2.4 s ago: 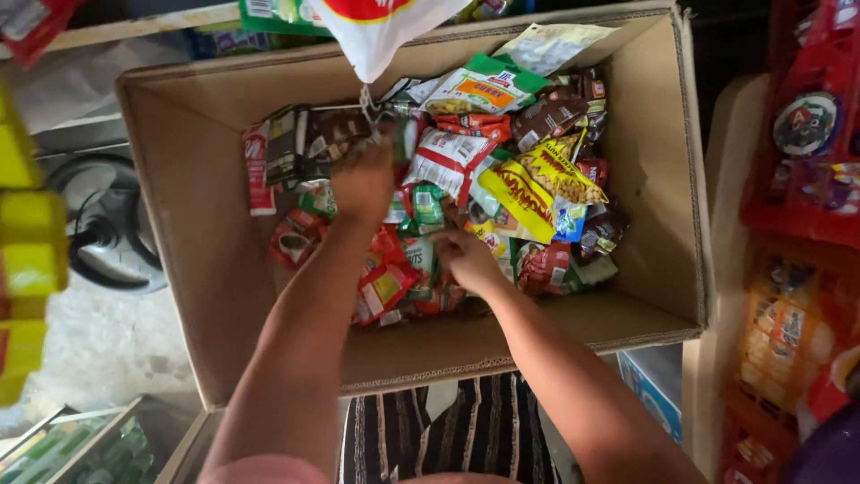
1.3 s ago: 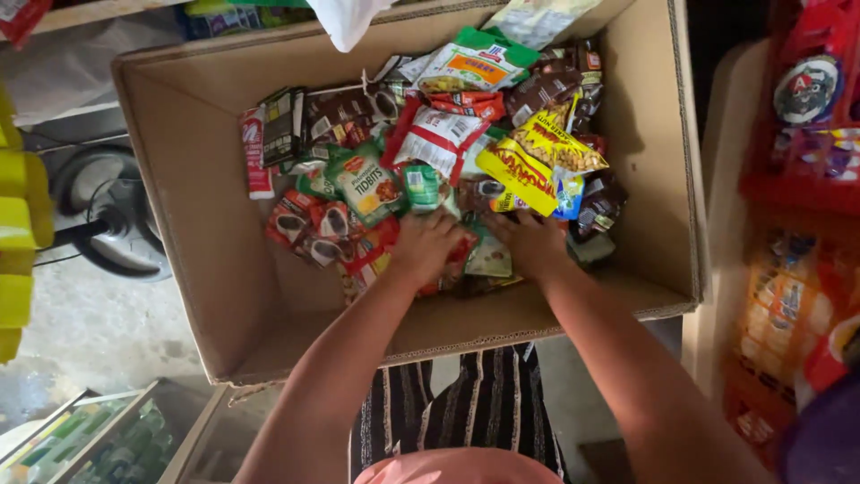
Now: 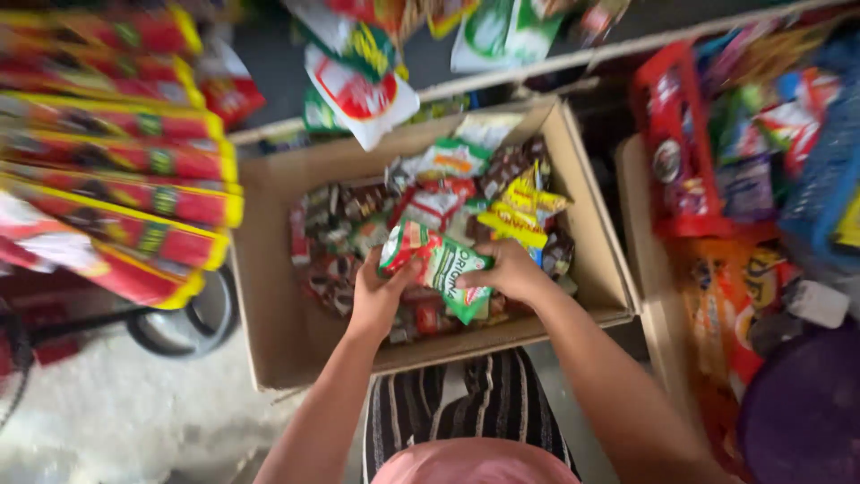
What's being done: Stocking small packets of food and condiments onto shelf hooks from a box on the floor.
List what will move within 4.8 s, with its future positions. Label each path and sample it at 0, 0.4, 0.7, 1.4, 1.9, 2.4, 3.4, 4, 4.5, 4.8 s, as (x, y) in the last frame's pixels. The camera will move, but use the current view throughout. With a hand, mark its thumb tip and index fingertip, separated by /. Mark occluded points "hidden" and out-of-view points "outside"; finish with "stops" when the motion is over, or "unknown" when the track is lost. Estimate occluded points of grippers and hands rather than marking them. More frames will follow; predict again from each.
green Del Monte tomato sauce pouch: (437, 266) (407, 261) (307, 236) (74, 285) hidden hidden outside outside outside outside
left hand: (418, 262)/(407, 243) (378, 268)/(350, 234) (212, 297)/(200, 269) outside unknown
right hand: (462, 282)/(466, 272) (444, 283)/(440, 231) (384, 199)/(384, 180) outside unknown

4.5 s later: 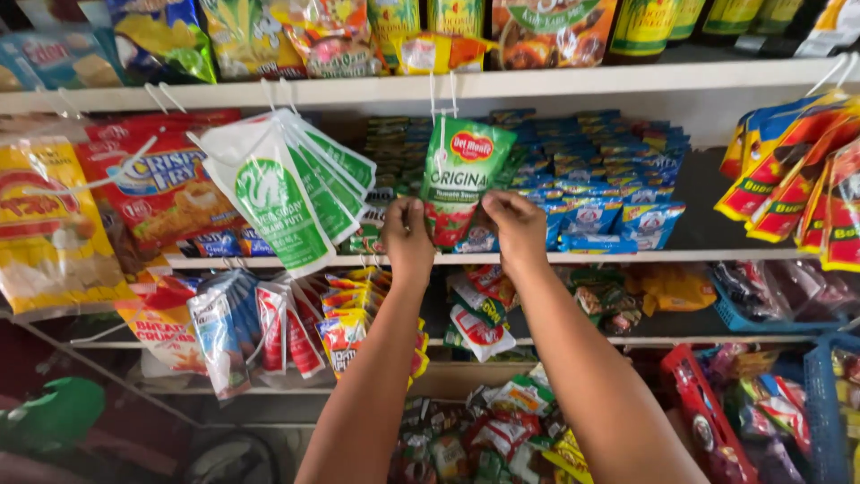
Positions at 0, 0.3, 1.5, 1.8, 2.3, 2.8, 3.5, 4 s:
yellow snack packet: hidden hidden (569, 460) (566, 463) (579, 444) stops
left hand: (417, 203)/(417, 204) (417, 222)/(414, 221) (515, 483)/(519, 472) outside/(529, 461) (492, 477)/(503, 453) outside (430, 468)/(425, 463) outside/(481, 481)
right hand: (487, 200)/(486, 195) (491, 216)/(489, 219) outside/(541, 482) outside outside/(565, 481) outside/(568, 477) outside outside/(536, 483)

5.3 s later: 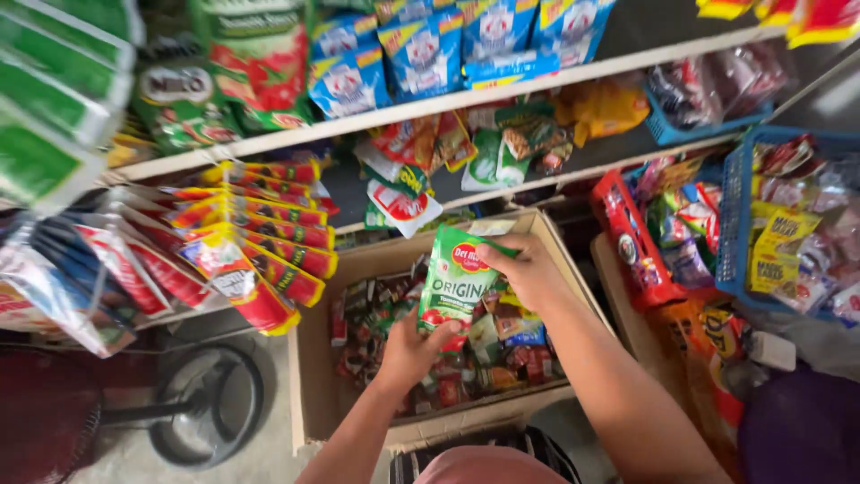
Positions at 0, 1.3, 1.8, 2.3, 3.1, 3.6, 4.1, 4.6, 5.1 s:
green Del Monte tomato sauce pouch: (458, 286) (284, 294) (95, 467) hidden hidden outside (154, 37) (192, 9) outside
left hand: (457, 326)/(447, 311) (203, 252)/(215, 244) (209, 174)/(213, 184) outside outside outside outside outside (253, 77)/(260, 84)
right hand: (484, 251)/(475, 249) (405, 274)/(410, 267) (271, 194)/(258, 106) outside outside outside outside outside (346, 88)/(346, 78)

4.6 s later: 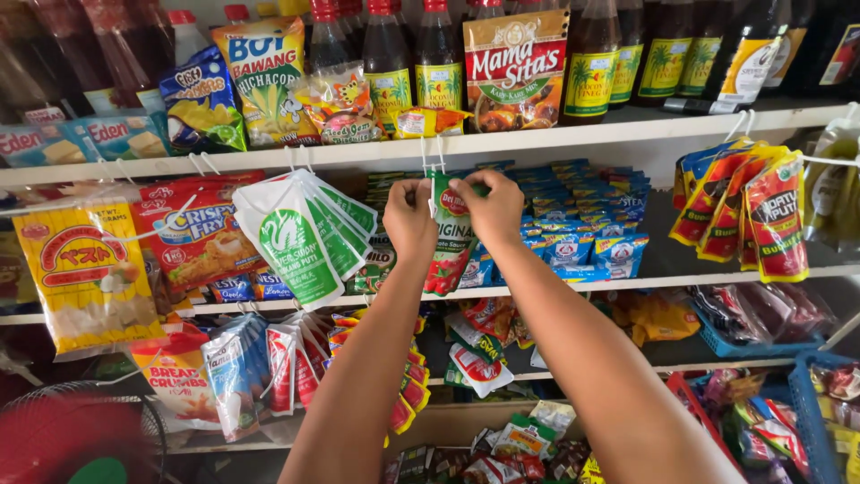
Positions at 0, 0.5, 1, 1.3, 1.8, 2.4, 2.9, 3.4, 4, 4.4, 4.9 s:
green Del Monte tomato sauce pouch: (450, 231) (452, 224) (415, 205) stops
green pineapple tidbits pouch: hidden hidden hidden hidden hidden hidden outside (513, 481) (494, 433) (466, 408) (434, 300)
left hand: (425, 182)/(422, 188) (419, 260)/(418, 265) (403, 280)/(402, 283) (430, 316)/(414, 299) (477, 452)/(477, 449) outside outside (498, 473)/(486, 453) (461, 449)/(463, 450) (450, 406)/(417, 371) (408, 254)/(407, 248)
right hand: (453, 181)/(468, 180) (467, 270)/(467, 266) (475, 290)/(473, 290) (490, 323)/(488, 320) (514, 456)/(511, 454) outside outside (522, 473)/(513, 472) (514, 409)/(504, 404) (485, 382)/(483, 393) (431, 254)/(428, 252)

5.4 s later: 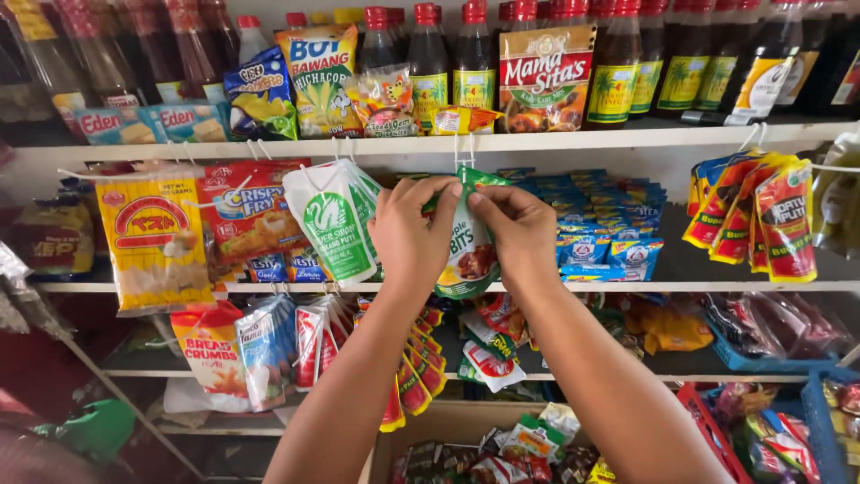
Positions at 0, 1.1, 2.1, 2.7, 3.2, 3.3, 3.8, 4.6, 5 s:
green pineapple tidbits pouch: (464, 242) (448, 237) (452, 226) hidden hidden hidden hidden hidden hidden
green pineapple tidbits pouch: hidden hidden hidden hidden outside outside outside outside (527, 447)
left hand: (459, 189)/(453, 185) (442, 204)/(441, 200) (427, 224)/(409, 212) (483, 338)/(480, 327) (517, 460)/(517, 455) outside/(517, 480) outside (515, 477)/(503, 471) (537, 471)/(512, 447)
right hand: (473, 200)/(472, 194) (467, 209)/(464, 207) (488, 226)/(488, 227) (513, 330)/(510, 331) (551, 473)/(547, 471) outside outside outside (534, 438)/(529, 439)

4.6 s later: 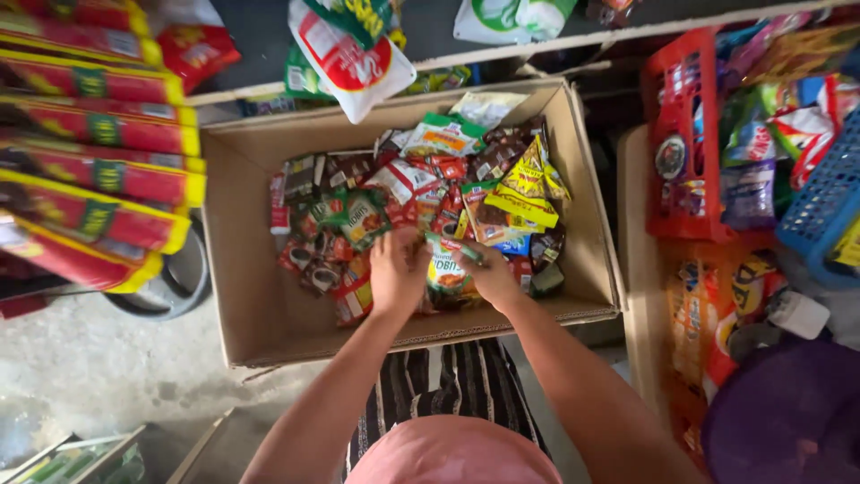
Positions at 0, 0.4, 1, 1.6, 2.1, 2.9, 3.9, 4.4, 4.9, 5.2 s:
green pineapple tidbits pouch: (450, 269) (428, 255) (350, 259) hidden hidden hidden hidden hidden hidden hidden
left hand: (428, 249)/(414, 239) (441, 284)/(410, 245) (339, 292)/(321, 261) unknown
right hand: (455, 255)/(451, 242) (446, 224)/(440, 220) (417, 182)/(403, 178) unknown

